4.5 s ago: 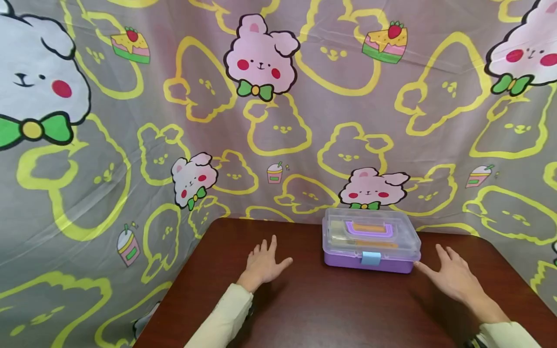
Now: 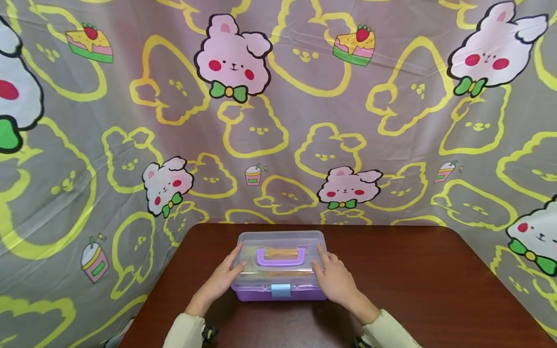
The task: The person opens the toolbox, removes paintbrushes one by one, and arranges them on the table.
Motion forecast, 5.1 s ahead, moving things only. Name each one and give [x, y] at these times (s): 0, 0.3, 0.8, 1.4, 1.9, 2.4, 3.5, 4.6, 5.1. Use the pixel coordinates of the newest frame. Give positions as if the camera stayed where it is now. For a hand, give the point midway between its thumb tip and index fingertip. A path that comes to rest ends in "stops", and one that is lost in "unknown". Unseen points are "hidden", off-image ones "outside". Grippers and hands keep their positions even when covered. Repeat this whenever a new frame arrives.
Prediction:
purple toolbox with clear lid: [280, 267] [275, 268] [268, 269] stops
left hand: [243, 253] [237, 254] [229, 256] stops
right hand: [315, 253] [309, 255] [302, 257] [310, 271] [306, 310] [280, 306] [269, 298] [269, 304] [269, 308]

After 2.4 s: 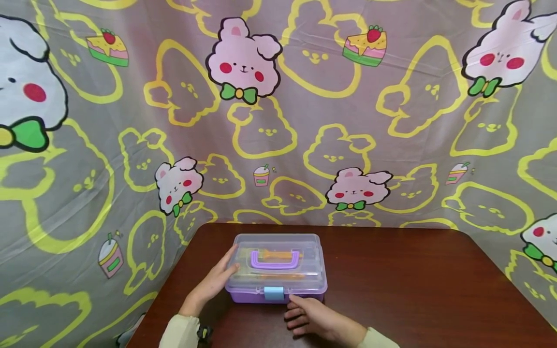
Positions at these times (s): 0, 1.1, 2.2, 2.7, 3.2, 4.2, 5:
right hand: [288, 305] [277, 298] [277, 303] [277, 307] [276, 309] [311, 296] [318, 271]

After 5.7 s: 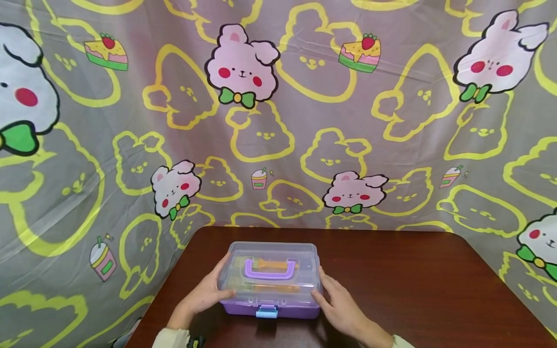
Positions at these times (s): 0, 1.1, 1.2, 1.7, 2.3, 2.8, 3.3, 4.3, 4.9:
left hand: [233, 272] [231, 272] [232, 274] [237, 285] [237, 291] [236, 289] stops
right hand: [316, 280] [314, 282] [314, 279] [315, 267] [315, 244] [317, 227] [320, 216] [318, 244] [320, 249]

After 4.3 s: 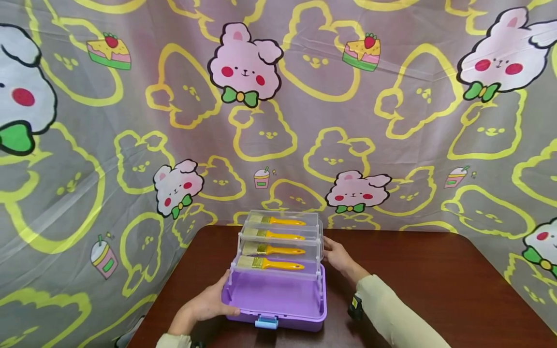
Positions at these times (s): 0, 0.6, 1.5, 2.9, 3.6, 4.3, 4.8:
yellow-handled paintbrush: [271, 264] [271, 264] [271, 264] [269, 264] [285, 252] [333, 237] [365, 238]
right hand: [321, 244] [323, 248] [294, 257] [284, 262] [297, 254] [345, 244] [379, 247]

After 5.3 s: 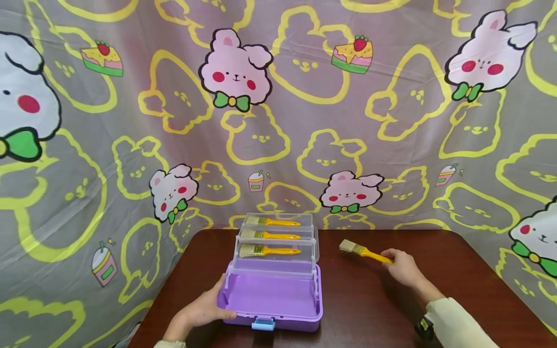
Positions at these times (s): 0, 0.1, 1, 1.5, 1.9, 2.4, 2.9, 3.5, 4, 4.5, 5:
yellow-handled paintbrush: [366, 252] [366, 255] [355, 277] [345, 280] [343, 281] [333, 277] stops
right hand: [383, 261] [383, 264] [359, 288] [347, 290] [346, 291] [344, 278] [320, 262] [293, 258] [291, 261] [291, 262] [289, 264]

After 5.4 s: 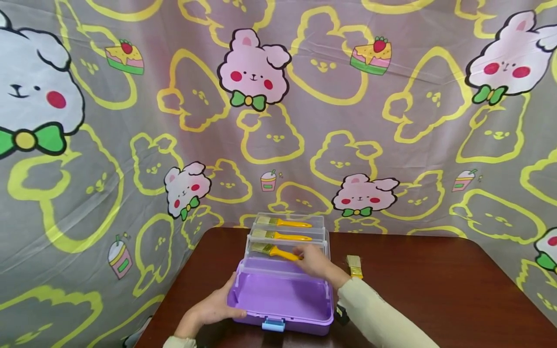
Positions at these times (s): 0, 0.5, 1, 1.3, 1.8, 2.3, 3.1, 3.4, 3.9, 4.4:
yellow-handled paintbrush: [279, 252] [283, 254] [301, 250] [320, 248] [367, 252] [394, 264] [393, 284] [389, 286] stops
right hand: [292, 259] [297, 258] [318, 254] [339, 255] [387, 261] [415, 276] [402, 297] [394, 296] [390, 297] [387, 286]

